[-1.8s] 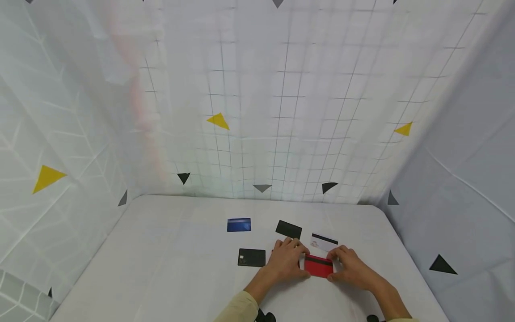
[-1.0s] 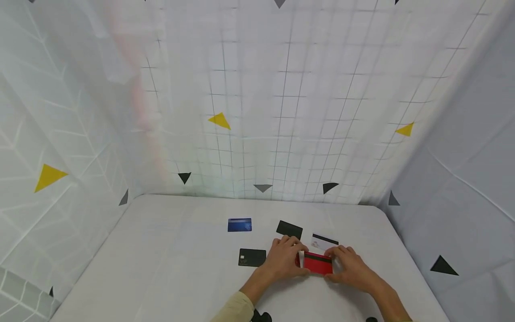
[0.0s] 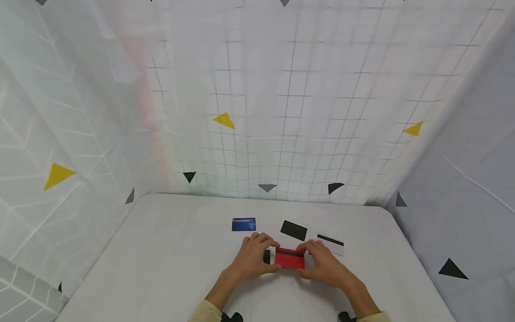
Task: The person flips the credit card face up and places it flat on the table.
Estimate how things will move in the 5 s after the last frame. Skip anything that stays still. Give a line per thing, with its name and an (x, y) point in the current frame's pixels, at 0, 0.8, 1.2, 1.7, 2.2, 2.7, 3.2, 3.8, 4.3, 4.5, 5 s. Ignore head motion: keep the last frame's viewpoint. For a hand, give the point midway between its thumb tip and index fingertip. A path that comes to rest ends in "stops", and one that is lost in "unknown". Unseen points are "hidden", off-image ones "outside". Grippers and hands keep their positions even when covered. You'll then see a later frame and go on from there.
pink and white card with red back: (290, 259) (283, 257) (281, 256) (280, 253) (279, 252) (280, 253) (280, 252) (281, 251) stops
left hand: (286, 258) (278, 257) (276, 255) (275, 255) (277, 258) (281, 260) (282, 261) (282, 256) stops
right hand: (302, 262) (295, 260) (292, 259) (290, 254) (287, 252) (286, 251) (284, 251) (285, 249) (284, 250) (283, 252) (281, 255)

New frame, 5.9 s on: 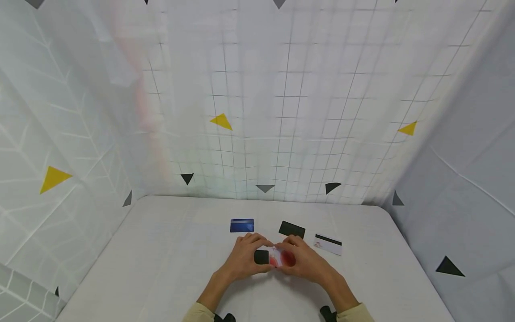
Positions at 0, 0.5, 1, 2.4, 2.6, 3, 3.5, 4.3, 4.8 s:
pink and white card with red back: (282, 258) (281, 268) (279, 279) stops
left hand: (279, 257) (276, 268) (273, 279) (275, 278) (279, 263) (286, 238) (288, 228) stops
right hand: (281, 259) (281, 270) (281, 280) (283, 278) (290, 264) (302, 242) (306, 234) stops

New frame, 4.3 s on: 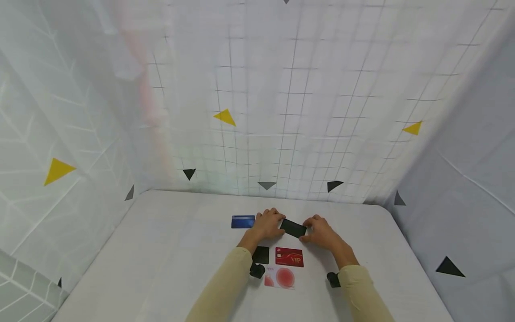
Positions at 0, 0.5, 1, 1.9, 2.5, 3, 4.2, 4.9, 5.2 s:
black VIP card: (294, 228) (293, 228) (292, 230) (281, 238) stops
left hand: (290, 224) (290, 225) (289, 228) (277, 238) (276, 242) (279, 246) (280, 240) stops
right hand: (307, 234) (308, 234) (305, 233) (294, 242) (293, 244) (289, 238) (283, 238) (282, 243) (283, 244)

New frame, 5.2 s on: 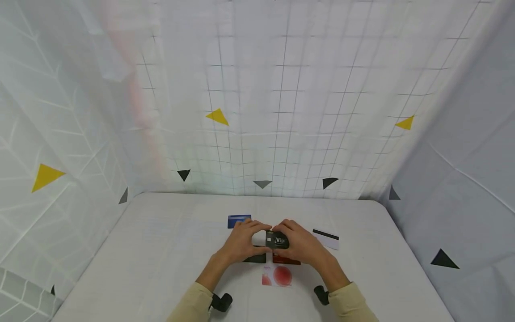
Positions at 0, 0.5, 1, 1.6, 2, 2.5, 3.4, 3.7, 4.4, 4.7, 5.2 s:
left hand: (276, 239) (272, 240) (270, 239) (268, 234) (267, 236) (266, 236) (272, 234) (284, 234) (317, 236) (322, 236) (322, 237)
right hand: (279, 243) (286, 244) (286, 244) (284, 237) (283, 239) (284, 238) (285, 235) (297, 232) (339, 241) stops

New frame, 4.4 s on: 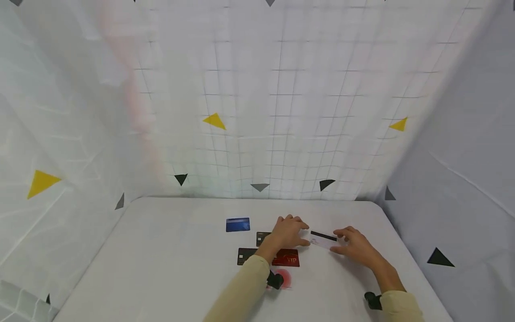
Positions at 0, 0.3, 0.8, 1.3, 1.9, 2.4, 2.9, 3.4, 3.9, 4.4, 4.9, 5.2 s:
white card with black stripe: (323, 241) (323, 241) (322, 241) (322, 243) (302, 241) (278, 244) (275, 245) stops
left hand: (315, 237) (320, 237) (320, 238) (320, 239) (300, 240) (275, 244) (271, 246) (271, 246) (270, 247) (273, 250) (274, 251) (276, 253)
right hand: (337, 242) (338, 243) (337, 245) (336, 246) (315, 242) (290, 246) (288, 247) (288, 247) (287, 245) (283, 243) stops

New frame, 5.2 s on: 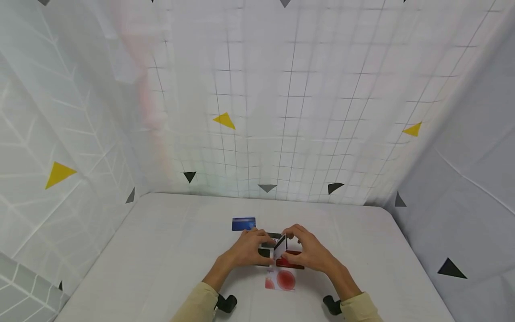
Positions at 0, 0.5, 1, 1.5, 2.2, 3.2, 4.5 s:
left hand: (282, 255) (283, 255) (284, 255) (286, 248) (287, 246) (286, 244) (282, 246)

